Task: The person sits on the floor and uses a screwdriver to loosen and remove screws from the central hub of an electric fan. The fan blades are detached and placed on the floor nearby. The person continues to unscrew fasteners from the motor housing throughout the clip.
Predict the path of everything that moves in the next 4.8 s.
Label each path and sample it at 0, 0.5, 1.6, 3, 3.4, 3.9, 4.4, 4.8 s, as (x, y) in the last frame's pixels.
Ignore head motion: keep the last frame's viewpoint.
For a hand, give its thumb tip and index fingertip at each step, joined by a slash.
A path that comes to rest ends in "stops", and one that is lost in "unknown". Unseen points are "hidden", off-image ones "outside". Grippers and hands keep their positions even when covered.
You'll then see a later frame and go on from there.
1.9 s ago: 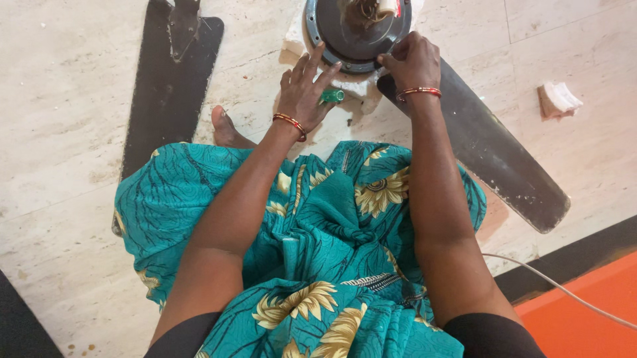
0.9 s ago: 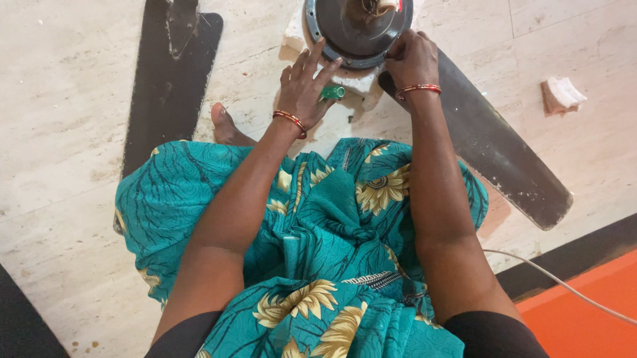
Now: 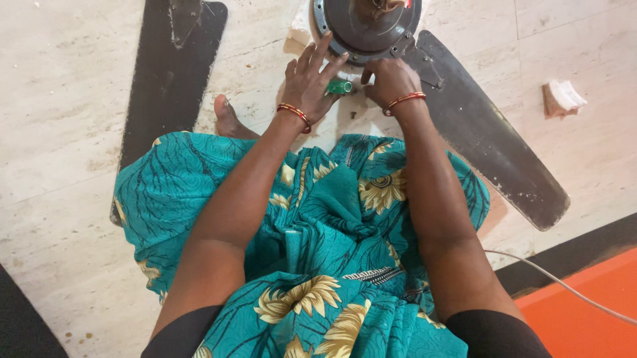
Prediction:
green-handled screwdriver: (338, 87) (334, 86) (463, 27) (446, 30) (445, 31) (436, 30) (436, 28) (442, 28)
left hand: (341, 97)/(346, 56) (339, 87)/(337, 54) (340, 87)/(323, 47) stops
right hand: (366, 91)/(365, 80) (345, 81)/(344, 57) (468, 16)/(489, 16) (448, 19)/(470, 18) (446, 18)/(468, 16) (426, 30)/(449, 13) (424, 34)/(436, 16) (425, 24)/(447, 21)

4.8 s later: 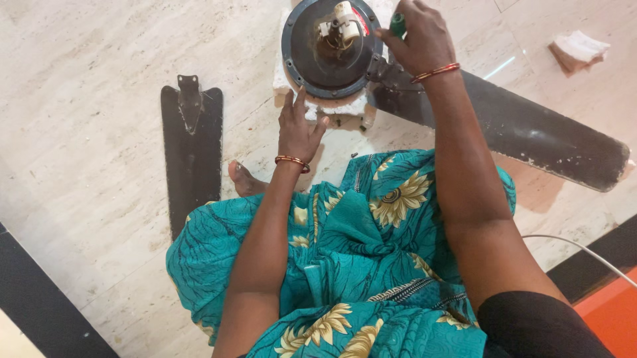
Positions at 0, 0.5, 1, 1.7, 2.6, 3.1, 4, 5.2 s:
green-handled screwdriver: (395, 29) (403, 41) (400, 44) (378, 58) (400, 49) (401, 41) (395, 52) (401, 38)
right hand: (378, 33)/(398, 22) (405, 33)/(411, 30) (402, 34)/(409, 28) (400, 58)/(398, 54) (388, 45)/(402, 32) (396, 19)/(413, 25) (415, 34)/(416, 18) (402, 27)/(416, 13)

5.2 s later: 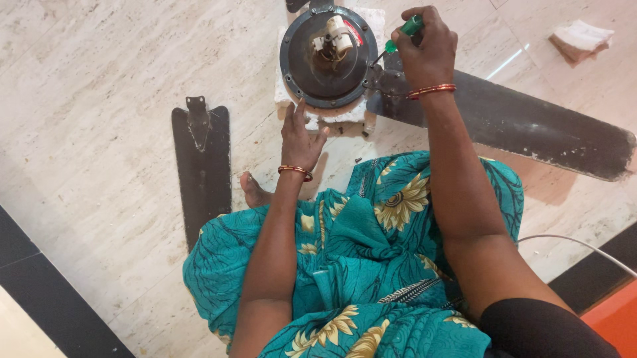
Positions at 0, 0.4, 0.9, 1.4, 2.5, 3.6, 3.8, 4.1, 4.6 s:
green-handled screwdriver: (394, 44) (392, 46) (393, 44) (390, 45) (393, 45) (391, 46) (394, 44) (388, 49) (381, 54)
right hand: (394, 33)/(406, 19) (387, 34)/(404, 24) (384, 32)/(403, 24) (380, 33)/(403, 28) (383, 37)/(411, 32) (385, 45)/(388, 33) (381, 34)/(400, 24) (390, 34)/(395, 30) (383, 43)/(385, 29)

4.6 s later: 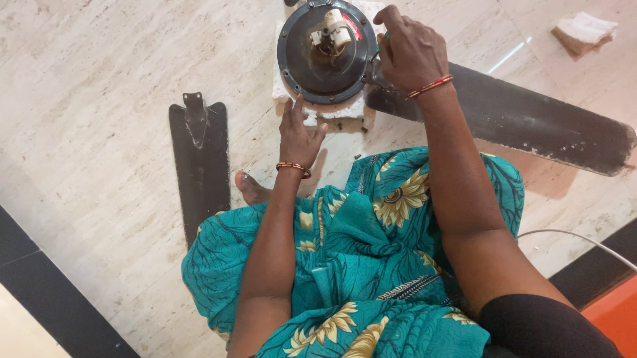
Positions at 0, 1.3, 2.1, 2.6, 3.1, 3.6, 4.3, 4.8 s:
right hand: (382, 36)/(384, 21) (383, 42)/(383, 25) (384, 35)/(388, 22) (385, 38)/(387, 26) (397, 16)/(412, 29) (392, 35)/(395, 22) (393, 48)/(388, 30) (392, 46)/(391, 31)

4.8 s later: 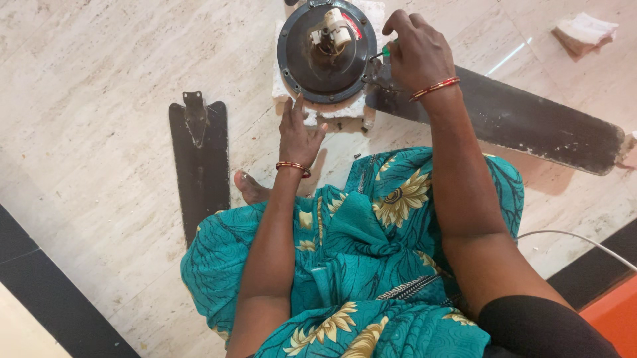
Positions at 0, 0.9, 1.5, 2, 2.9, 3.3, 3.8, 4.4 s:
right hand: (392, 46)/(392, 31) (391, 54)/(389, 47) (389, 52)/(391, 45) (387, 52)/(392, 45) (385, 50)/(393, 44) (385, 50)/(393, 44) (383, 48)/(393, 42) (385, 46)/(393, 38)

